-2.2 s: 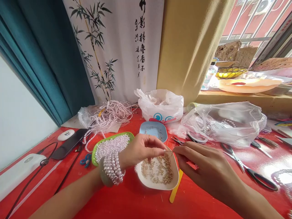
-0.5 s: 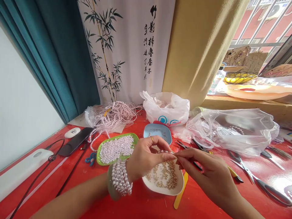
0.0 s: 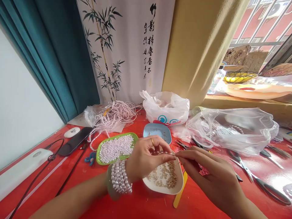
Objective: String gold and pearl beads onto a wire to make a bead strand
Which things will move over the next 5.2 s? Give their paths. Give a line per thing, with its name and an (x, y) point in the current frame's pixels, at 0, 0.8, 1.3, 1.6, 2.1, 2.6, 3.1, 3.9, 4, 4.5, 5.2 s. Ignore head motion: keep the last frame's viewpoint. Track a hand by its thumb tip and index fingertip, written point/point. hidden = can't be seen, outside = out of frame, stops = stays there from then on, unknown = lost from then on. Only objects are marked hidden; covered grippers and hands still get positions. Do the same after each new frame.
left hand: (177, 158)/(170, 156) (175, 157)/(168, 154) (171, 151)/(168, 149) (171, 152)/(169, 150) (172, 154)/(171, 149) (172, 153)/(169, 152) (173, 154)/(169, 152) (173, 153)/(171, 151) (173, 153)/(171, 152) (173, 156)/(170, 154) (174, 158)/(171, 155)
right hand: (183, 157)/(177, 160) (178, 152)/(179, 176) (182, 154)/(174, 147) (185, 157)/(173, 148) (182, 155)/(171, 152) (180, 152)/(172, 149) (180, 154)/(173, 152) (181, 152)/(174, 154) (180, 153)/(174, 155) (179, 155)/(171, 156) (182, 156)/(174, 154)

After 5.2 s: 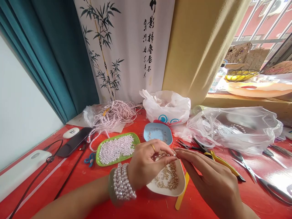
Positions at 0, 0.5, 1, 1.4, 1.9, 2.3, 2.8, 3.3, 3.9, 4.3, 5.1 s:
pearl and gold bead strand on wire: (168, 155) (167, 154) (168, 153) (168, 153) (170, 155) (171, 153) (173, 152) (173, 153) (171, 155) (170, 157) (168, 159)
left hand: (176, 159)/(174, 157) (176, 159)/(173, 156) (170, 154)/(172, 154) (170, 155)/(173, 155) (172, 155)/(175, 155) (174, 156)/(172, 154) (174, 153)/(170, 151) (169, 147)/(170, 148) (167, 152)/(169, 154) (165, 155)/(168, 155) (166, 152)/(168, 153)
right hand: (185, 158)/(176, 156) (185, 158)/(176, 155) (188, 156)/(180, 154) (190, 161)/(179, 153) (185, 159)/(176, 155) (180, 156)/(174, 158) (180, 155)/(174, 156) (176, 151)/(175, 153) (174, 153)/(172, 156) (173, 154)/(172, 157) (186, 148)/(181, 147)

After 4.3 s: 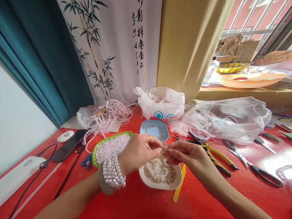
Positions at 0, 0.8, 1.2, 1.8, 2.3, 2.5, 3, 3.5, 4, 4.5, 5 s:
pearl and gold bead strand on wire: (165, 152) (163, 154) (166, 154) (166, 156) (167, 157) (164, 156) (164, 158) (163, 161) (167, 162) stops
left hand: (160, 150)/(164, 151) (161, 148)/(164, 149) (164, 150)/(166, 150) (161, 151)/(164, 153) (158, 150)/(162, 152) (161, 151)/(165, 145) (165, 148)/(170, 147) (162, 150)/(167, 149) (161, 151)/(167, 150) (170, 151)/(171, 149) (167, 145)/(174, 155)
right hand: (168, 149)/(167, 152) (180, 142)/(175, 141) (176, 147)/(172, 151) (177, 151)/(172, 150) (183, 139)/(182, 144) (181, 139)/(180, 143) (179, 144)/(174, 143) (179, 151)/(176, 155) (182, 144)/(179, 146) (178, 147)/(174, 149) (177, 148)/(170, 149)

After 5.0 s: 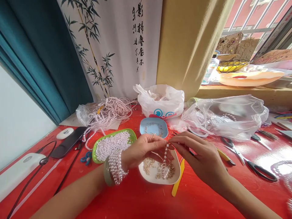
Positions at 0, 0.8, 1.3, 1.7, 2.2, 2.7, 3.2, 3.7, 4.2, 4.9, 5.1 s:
pearl and gold bead strand on wire: (165, 159) (158, 155) (160, 148) (172, 142) (166, 146) (163, 149) (164, 149) (165, 151) (165, 140) (166, 141) (166, 144)
left hand: (167, 141)/(174, 151) (165, 141)/(162, 139) (154, 131)/(170, 133) (165, 141)/(173, 142) (171, 148)/(169, 146) (169, 145)/(170, 147) (168, 146)/(172, 147) (168, 148)/(173, 149) (165, 138)/(169, 135) (165, 141)/(170, 137) (166, 143)/(171, 139)
right hand: (176, 144)/(170, 145) (163, 158)/(155, 142) (169, 146)/(163, 138) (167, 144)/(164, 146) (170, 150)/(165, 155) (169, 151)/(162, 155) (167, 154)/(166, 166) (166, 160)/(162, 169) (174, 147)/(166, 142) (170, 142)/(167, 145) (174, 139)/(173, 143)

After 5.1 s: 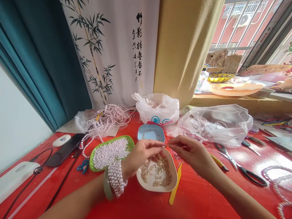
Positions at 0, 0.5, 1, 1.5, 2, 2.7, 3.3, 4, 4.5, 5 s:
pearl and gold bead strand on wire: (162, 150) (157, 158) (158, 159) (156, 160) (155, 159) (164, 150) (163, 150) (165, 148) (164, 147) (165, 150)
left hand: (162, 149)/(167, 145) (165, 150)/(169, 156) (162, 152)/(167, 157) (162, 152)/(166, 156) (162, 153)/(169, 153) (166, 153)/(168, 149) (165, 156)/(170, 149) (166, 152)/(170, 151) (162, 145)/(168, 148) (165, 151)/(168, 150)
right hand: (170, 145)/(169, 149) (169, 147)/(167, 151) (168, 147)/(167, 152) (167, 147)/(166, 152) (168, 146)/(167, 151) (171, 143)/(169, 146) (171, 143)/(168, 145) (174, 140)/(172, 144) (173, 142)/(170, 143) (173, 143)/(169, 146)

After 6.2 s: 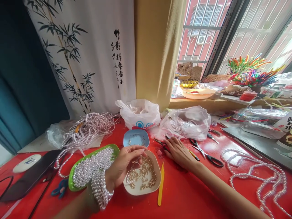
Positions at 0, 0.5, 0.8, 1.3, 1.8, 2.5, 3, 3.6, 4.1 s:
pearl and gold bead strand on wire: (139, 161) (138, 157) (140, 156) (139, 151) (139, 154) (140, 164) (140, 159) (140, 155) (139, 156)
black-handled pliers: (163, 145) (171, 132) (162, 152) (157, 154) (159, 152) (161, 146) (161, 147) (156, 156) (156, 157)
left hand: (144, 151)/(145, 149) (143, 150)/(144, 147) (143, 148)/(145, 146) (142, 147)/(143, 144) (144, 150)/(145, 146) (149, 156)/(152, 153) (145, 150)/(147, 148) stops
right hand: (165, 150)/(163, 143) (174, 132)/(165, 137) (168, 153)/(156, 152) (161, 159)/(154, 165) (162, 157)/(156, 159) (167, 149)/(159, 149) (164, 151)/(153, 146) (159, 162)/(152, 167) (159, 161)/(151, 166)

